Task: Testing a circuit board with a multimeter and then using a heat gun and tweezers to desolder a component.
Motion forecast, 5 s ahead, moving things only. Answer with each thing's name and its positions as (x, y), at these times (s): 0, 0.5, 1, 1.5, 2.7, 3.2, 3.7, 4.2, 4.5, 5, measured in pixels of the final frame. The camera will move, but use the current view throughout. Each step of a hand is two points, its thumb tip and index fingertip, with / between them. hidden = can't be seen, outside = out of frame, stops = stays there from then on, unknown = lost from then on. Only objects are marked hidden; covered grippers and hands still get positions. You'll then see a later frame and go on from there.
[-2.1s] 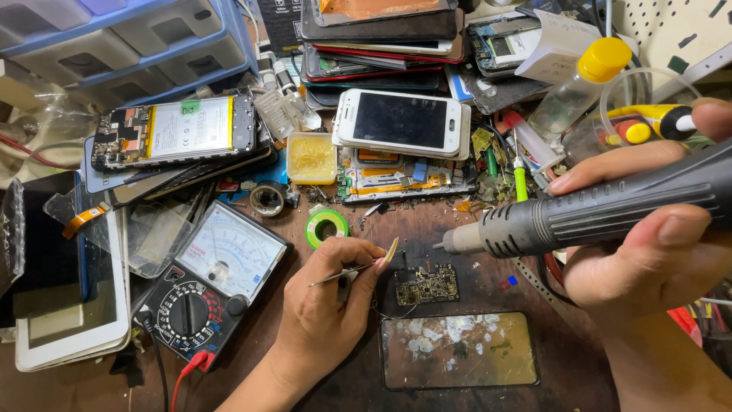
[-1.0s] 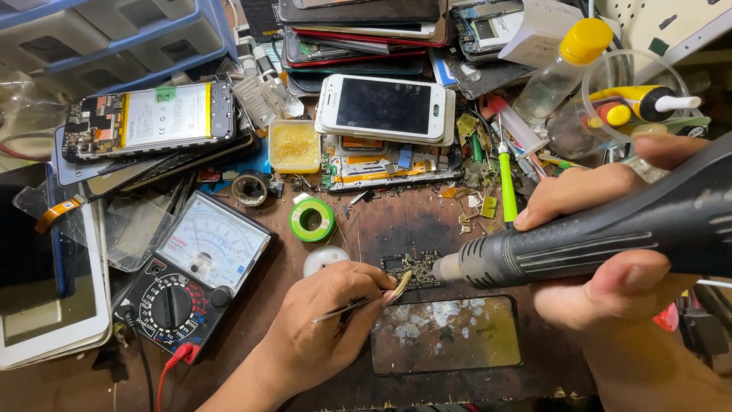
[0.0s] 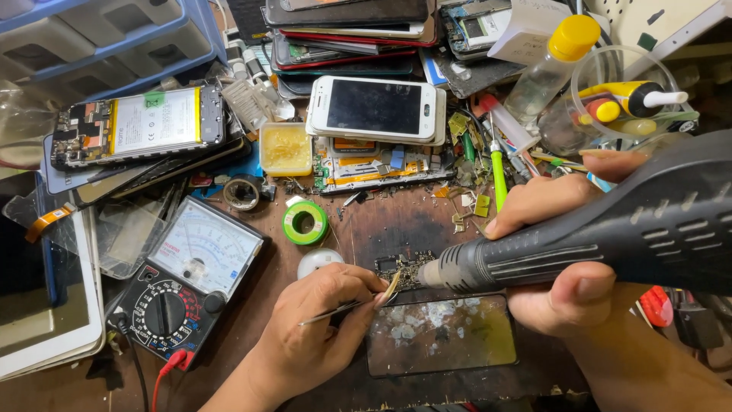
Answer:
black heat gun: (589, 238) (582, 237) (579, 237) (576, 237) (575, 239) (573, 241) stops
right hand: (578, 265)/(541, 205) (569, 265)/(502, 237) (573, 266)/(499, 235) (569, 266)/(509, 226) (571, 269)/(518, 216) (568, 266)/(499, 239) (561, 272)/(495, 243) (557, 272)/(494, 239) (554, 269)/(494, 240) (560, 272)/(492, 234)

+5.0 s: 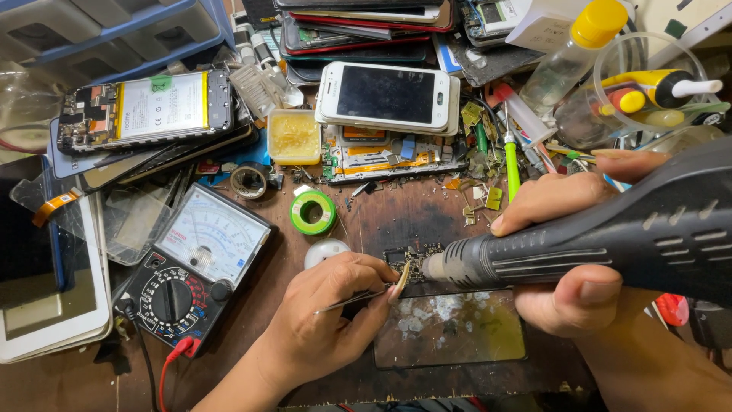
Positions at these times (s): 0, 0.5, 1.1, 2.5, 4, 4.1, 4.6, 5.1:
right hand: (587, 268)/(508, 227) (584, 262)/(513, 239) (584, 261)/(511, 233) (584, 265)/(513, 239) (581, 262)/(515, 240) (581, 265)/(513, 240) (586, 267)/(511, 234) (560, 257)/(509, 232)

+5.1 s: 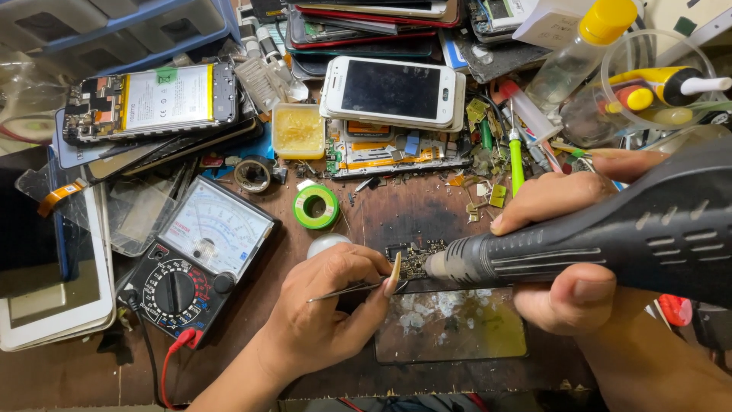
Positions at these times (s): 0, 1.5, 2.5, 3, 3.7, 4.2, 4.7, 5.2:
right hand: (567, 252)/(515, 228) (583, 255)/(510, 226) (571, 264)/(504, 227) stops

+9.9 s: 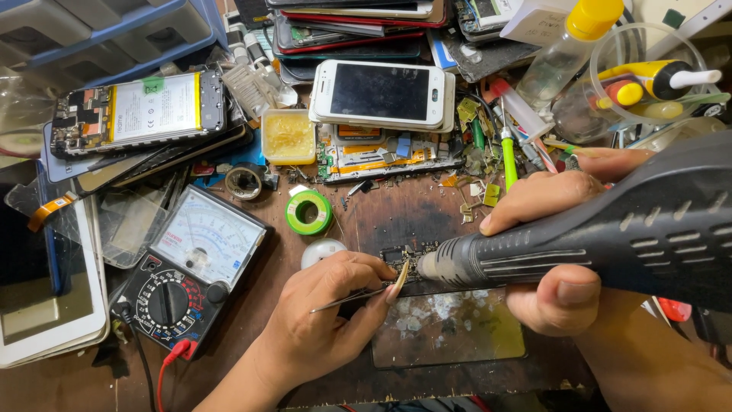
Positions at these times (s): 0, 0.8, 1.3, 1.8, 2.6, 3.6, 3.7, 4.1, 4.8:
thin metal tweezers: (355, 298) (355, 297) (356, 297) (355, 297) (357, 298) (355, 297) (354, 297) (354, 298) (337, 290)
left hand: (393, 292)/(377, 287) (393, 291)/(377, 286) (392, 291)/(378, 284) (393, 291)/(378, 287) (395, 294)/(380, 287) (393, 291)/(378, 287) (393, 291)/(377, 287) (394, 291)/(379, 287) (379, 281)/(363, 279)
right hand: (565, 265)/(495, 220) (557, 263)/(494, 223) (563, 264)/(496, 219) (563, 265)/(498, 218) (559, 265)/(496, 221) (560, 263)/(497, 219) (560, 263)/(497, 222) (565, 274)/(496, 222) (564, 247)/(507, 224)

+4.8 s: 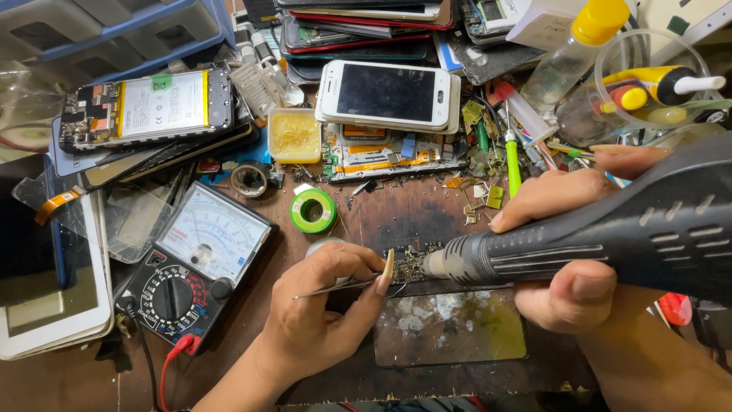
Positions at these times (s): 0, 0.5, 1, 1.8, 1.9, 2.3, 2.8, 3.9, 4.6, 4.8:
black heat gun: (594, 236) (594, 233) (601, 230) (597, 231) (596, 231) (596, 231) (593, 229) (603, 228) (625, 220) (623, 225)
thin metal tweezers: (342, 287) (337, 281) (314, 259) (332, 255) (332, 255) (334, 253) (334, 254) (331, 257) (352, 298) (358, 299)
left hand: (383, 280)/(368, 277) (374, 274)/(356, 272) (346, 250)/(330, 245) (359, 247)/(347, 242) (360, 247)/(348, 242) (361, 246)/(350, 239) (361, 246)/(349, 241) (360, 247)/(349, 246) (392, 289)/(376, 285) (394, 292)/(381, 290)
right hand: (570, 247)/(512, 225) (567, 252)/(509, 226) (563, 242)/(512, 238) (570, 254)/(510, 228) (565, 247)/(511, 228) (578, 258)/(509, 221) (573, 257)/(506, 223) (601, 253)/(522, 232) outside/(612, 199) outside/(643, 186)

